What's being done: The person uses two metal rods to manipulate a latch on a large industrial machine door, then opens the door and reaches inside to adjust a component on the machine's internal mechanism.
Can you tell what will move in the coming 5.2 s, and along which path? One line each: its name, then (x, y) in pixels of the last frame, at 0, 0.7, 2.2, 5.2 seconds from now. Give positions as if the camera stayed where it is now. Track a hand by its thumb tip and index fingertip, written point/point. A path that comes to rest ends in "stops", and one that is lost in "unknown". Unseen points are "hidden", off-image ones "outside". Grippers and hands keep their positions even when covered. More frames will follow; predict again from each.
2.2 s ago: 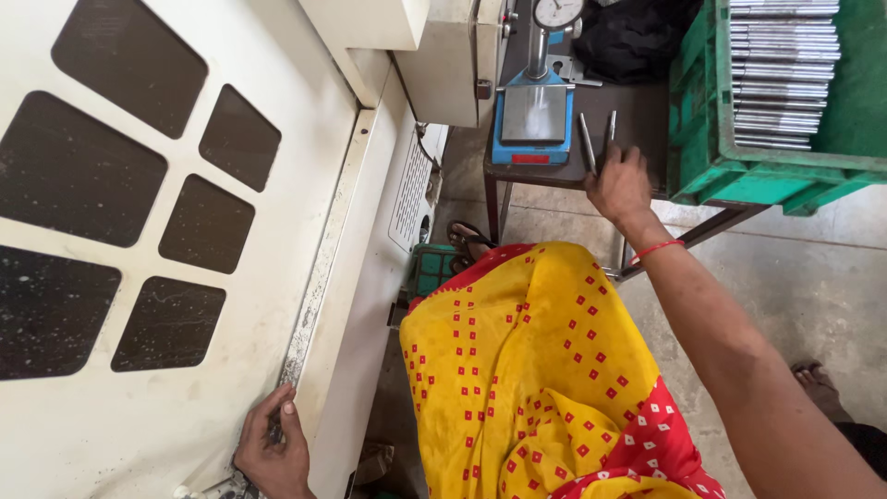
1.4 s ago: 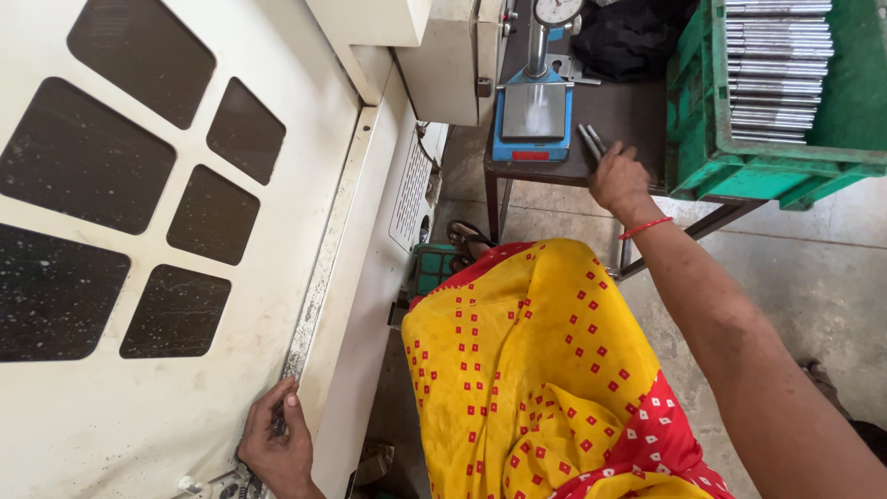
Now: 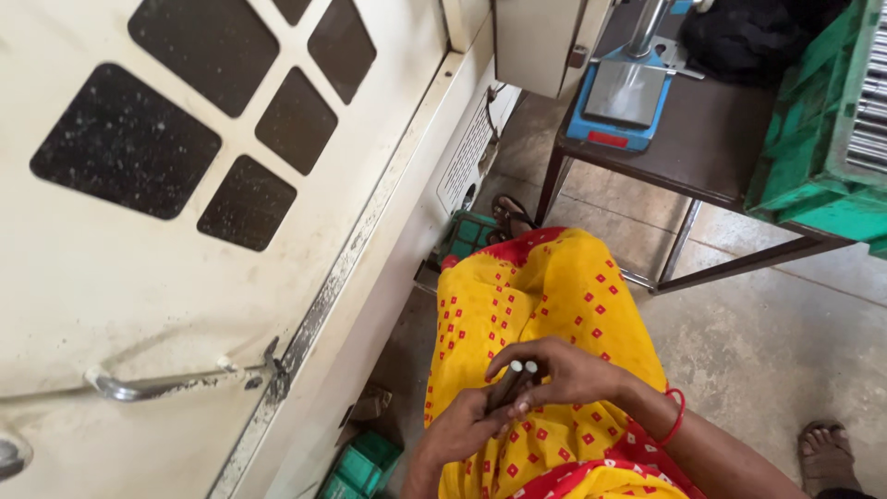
steel rod: (504, 387) (585, 308) (500, 347) hidden
steel rod: (520, 385) (603, 313) (512, 346) (212, 361)
left hand: (516, 410)/(514, 415) (313, 408)/(267, 403) (321, 407)/(271, 414) unknown
right hand: (515, 405)/(494, 377) (623, 280)/(610, 311) (508, 318)/(508, 343) (231, 326)/(232, 353)

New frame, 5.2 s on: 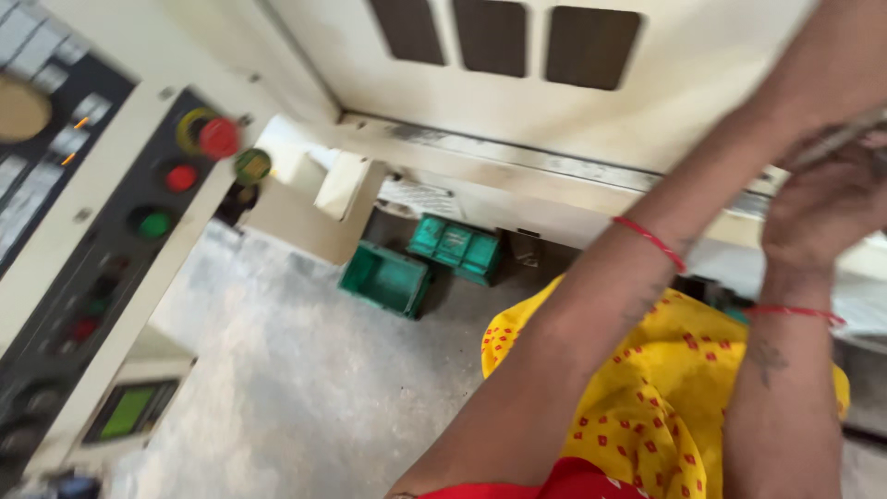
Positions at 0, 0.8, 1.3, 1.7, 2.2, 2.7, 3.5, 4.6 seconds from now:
steel rod: (838, 139) outside outside outside outside outside outside outside
right hand: outside/(853, 158) outside outside outside outside outside outside outside/(882, 163)

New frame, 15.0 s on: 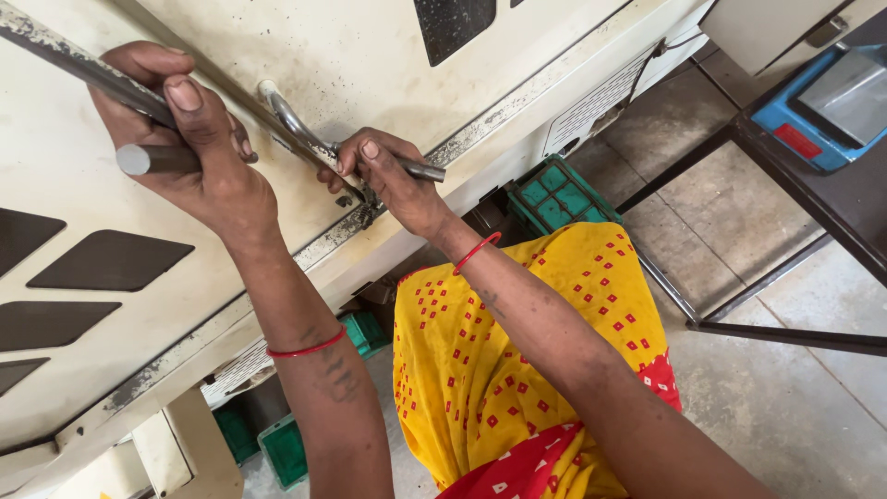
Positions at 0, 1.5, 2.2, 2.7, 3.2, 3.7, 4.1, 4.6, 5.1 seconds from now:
steel rod: (180, 159) (192, 163) (209, 169) (197, 155) stops

